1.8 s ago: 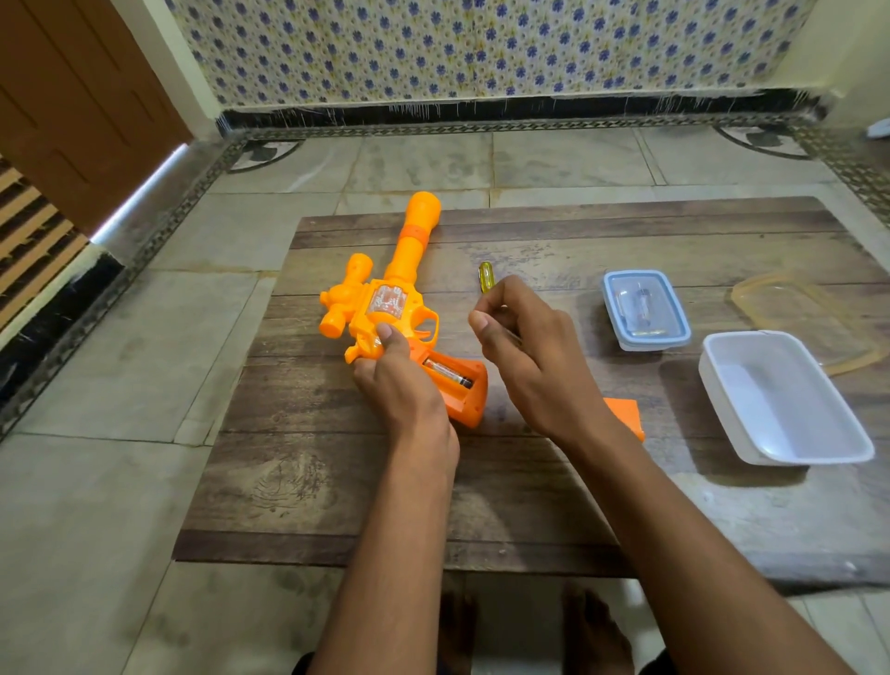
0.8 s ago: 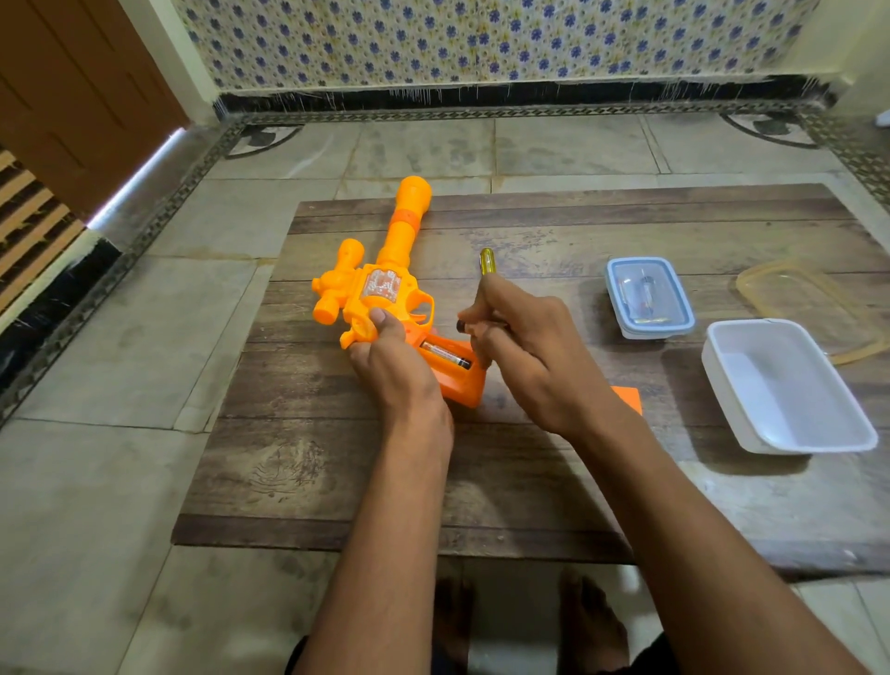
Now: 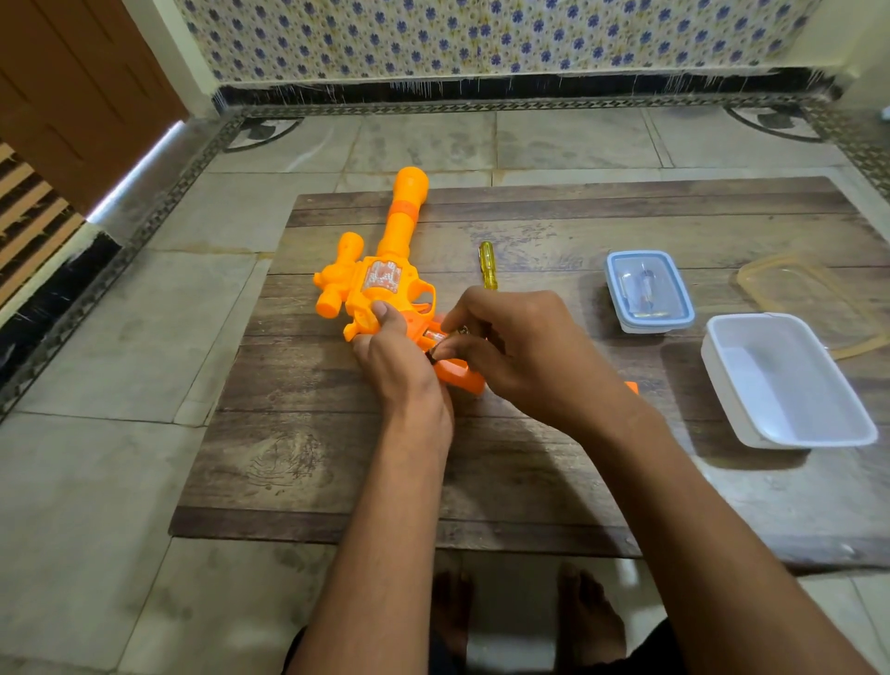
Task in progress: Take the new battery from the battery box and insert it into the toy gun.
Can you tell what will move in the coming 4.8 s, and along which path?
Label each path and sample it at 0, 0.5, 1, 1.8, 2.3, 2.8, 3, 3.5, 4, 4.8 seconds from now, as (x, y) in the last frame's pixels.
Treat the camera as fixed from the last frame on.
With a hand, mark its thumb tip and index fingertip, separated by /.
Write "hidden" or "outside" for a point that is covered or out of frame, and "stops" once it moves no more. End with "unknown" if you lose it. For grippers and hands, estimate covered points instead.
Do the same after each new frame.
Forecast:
AA battery: (445, 347) (446, 351) (424, 348) (489, 303) (468, 330) (455, 328) (459, 330) (442, 336) (433, 343) (446, 349)
left hand: (376, 300)/(395, 308) (369, 300)/(396, 306) (367, 302)/(395, 306) (367, 304)/(407, 292) (381, 295)/(410, 286) (380, 296)/(407, 292) (379, 296)/(407, 293) (379, 295)/(405, 293) (373, 305)/(396, 306) (417, 303)/(406, 295)
right hand: (448, 336)/(452, 327) (461, 351)/(463, 347) (422, 348)/(447, 352) (486, 286)/(512, 259) (476, 304)/(481, 285) (460, 316)/(478, 308) (461, 323)/(480, 320) (465, 335)/(459, 331) (453, 349)/(464, 339) (528, 310)/(520, 308)

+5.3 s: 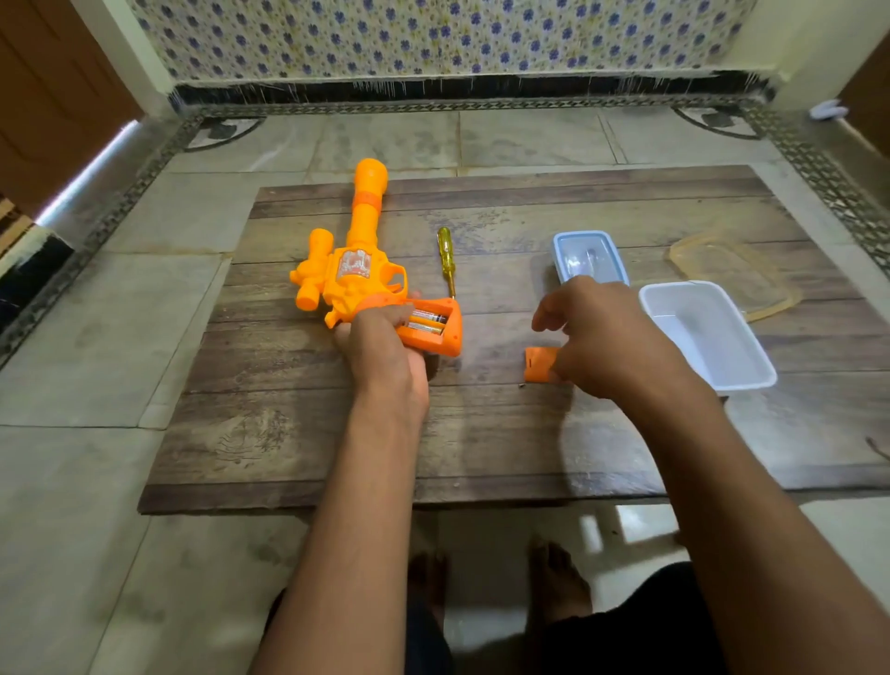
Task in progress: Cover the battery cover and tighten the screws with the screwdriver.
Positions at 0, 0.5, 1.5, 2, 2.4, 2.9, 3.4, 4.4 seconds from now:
orange battery cover: (541, 365) (547, 359) (436, 306) (420, 309) (412, 312) (402, 317) (401, 315) (418, 301)
left hand: (414, 310)/(389, 290) (362, 291)/(375, 288) (382, 292)/(384, 273) (370, 288)/(379, 275) (364, 283)/(391, 273) (365, 281)/(398, 274) (367, 279)/(397, 274) (366, 281)/(382, 274)
right hand: (550, 358)/(535, 321) (556, 368)/(551, 344) (432, 308)/(431, 281) (417, 331)/(425, 307) (410, 332)/(417, 310) (401, 332)/(404, 315) (402, 328)/(408, 314) (411, 310)/(427, 281)

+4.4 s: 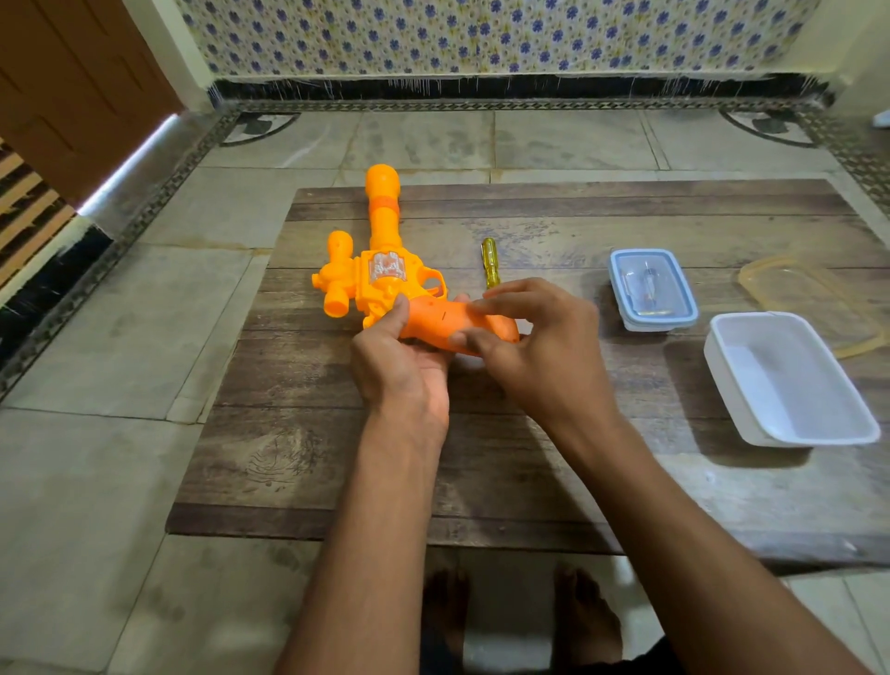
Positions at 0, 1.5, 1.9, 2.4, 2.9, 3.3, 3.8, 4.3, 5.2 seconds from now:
orange toy gun: (391, 270) (400, 290) (397, 289) (391, 287) (385, 286) (386, 285) (390, 279) (396, 269) (385, 273)
orange battery cover: (469, 326) (481, 349) (476, 347) (471, 348) (465, 344) (462, 343) (459, 339) (471, 330) (462, 325)
small metal screw: hidden (567, 414) (530, 375) (483, 325) hidden hidden hidden (474, 321) hidden
left hand: (408, 297)/(424, 288) (457, 325)/(433, 297) (447, 320)/(427, 294) (432, 313)/(419, 294) (427, 304)/(415, 288) (426, 311)/(413, 289) (431, 312)/(415, 291) (453, 303)/(428, 284) (443, 300)/(414, 284)
right hand: (457, 332)/(475, 301) (581, 426)/(569, 415) (577, 396)/(560, 404) (501, 327)/(486, 323) (496, 309)/(489, 312) (505, 308)/(497, 307) (485, 337)/(475, 333) (480, 327)/(480, 316) (476, 335)/(475, 332)

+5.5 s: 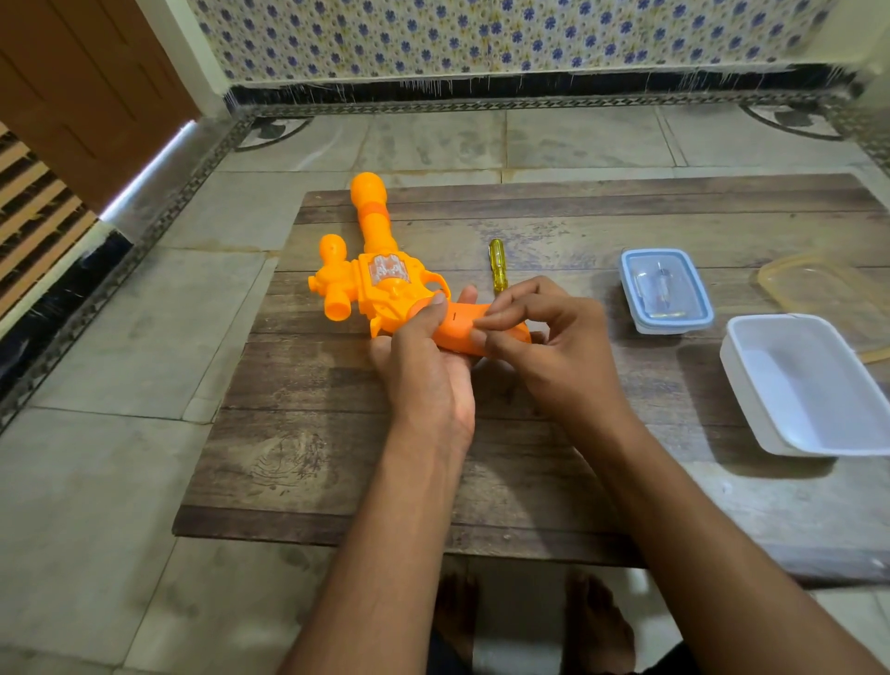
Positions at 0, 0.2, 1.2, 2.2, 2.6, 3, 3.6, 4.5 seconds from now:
orange toy gun: (391, 273) (390, 273) (387, 274) (386, 273) (383, 273) (376, 272) (366, 279) (427, 262)
orange battery cover: (469, 326) (468, 325) (467, 325) (473, 324) (462, 319) (462, 317) (457, 334) (510, 332)
small metal screw: hidden hidden hidden (475, 328) (470, 326) (465, 324) (450, 341) (499, 342)
yellow screwdriver: (499, 270) (499, 270) (499, 270) (499, 270) (499, 270) (499, 270) (496, 274) (588, 255)
left hand: (453, 304)/(424, 290) (452, 306)/(421, 291) (450, 304)/(421, 286) (447, 300)/(422, 282) (442, 295)/(424, 282) (438, 293)/(414, 280) (416, 305)/(390, 285) (482, 307)/(456, 270)
right hand: (476, 339)/(482, 334) (477, 338)/(482, 329) (478, 336)/(486, 324) (484, 346)/(485, 321) (497, 342)/(483, 340) (484, 327)/(499, 331) (494, 314)/(493, 317) (609, 295)/(597, 233)

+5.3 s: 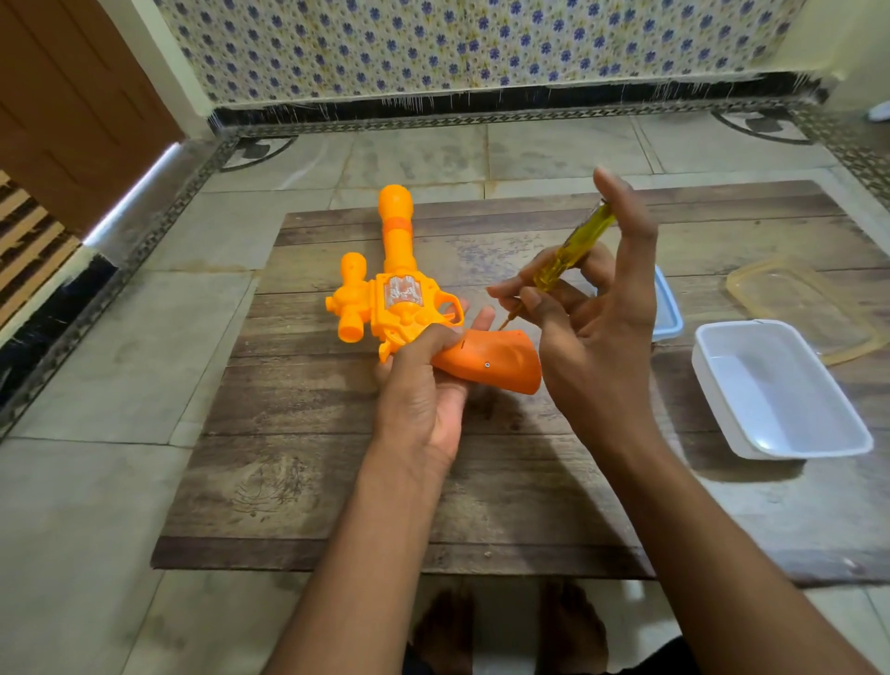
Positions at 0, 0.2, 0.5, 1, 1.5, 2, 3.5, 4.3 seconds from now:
yellow screwdriver: (556, 264) (557, 266) (528, 283) (531, 283) (528, 285) (528, 286) (518, 313) (513, 307)
right hand: (551, 305)/(598, 184) (544, 302)/(598, 192) (514, 321)/(548, 206) (516, 323)/(553, 208) (517, 320)/(552, 212) (511, 323)/(549, 218) (515, 273)/(522, 241) (509, 272)/(520, 237)

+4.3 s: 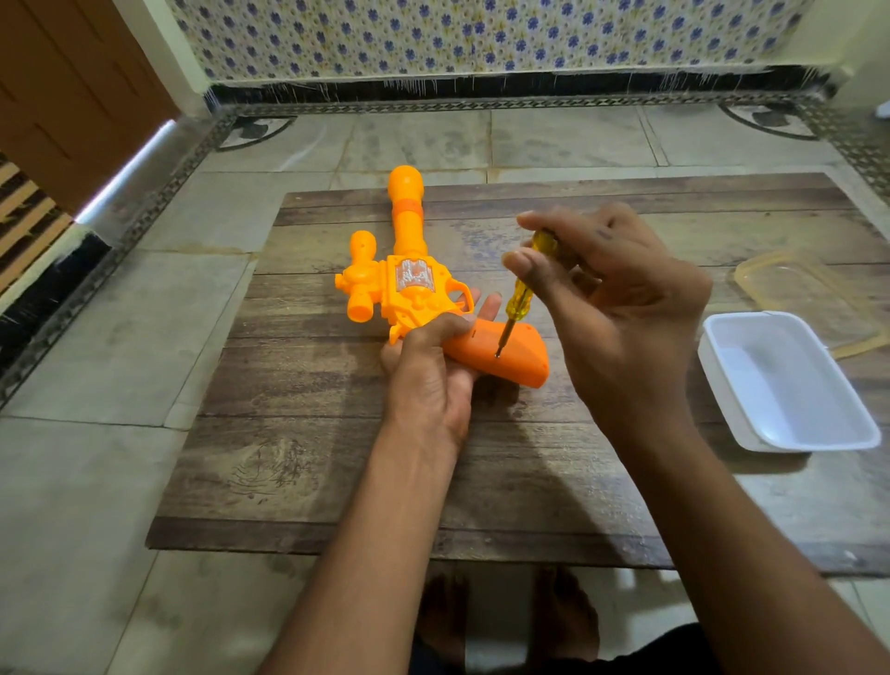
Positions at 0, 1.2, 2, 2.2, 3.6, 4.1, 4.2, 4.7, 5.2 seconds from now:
right hand: (520, 253)/(533, 216) (542, 249)/(549, 197) (557, 250)/(545, 207) (523, 258)/(537, 206) (542, 250)/(539, 206) (546, 260)/(531, 222) (532, 266)/(522, 224) (518, 267)/(518, 221) (528, 271)/(521, 226)

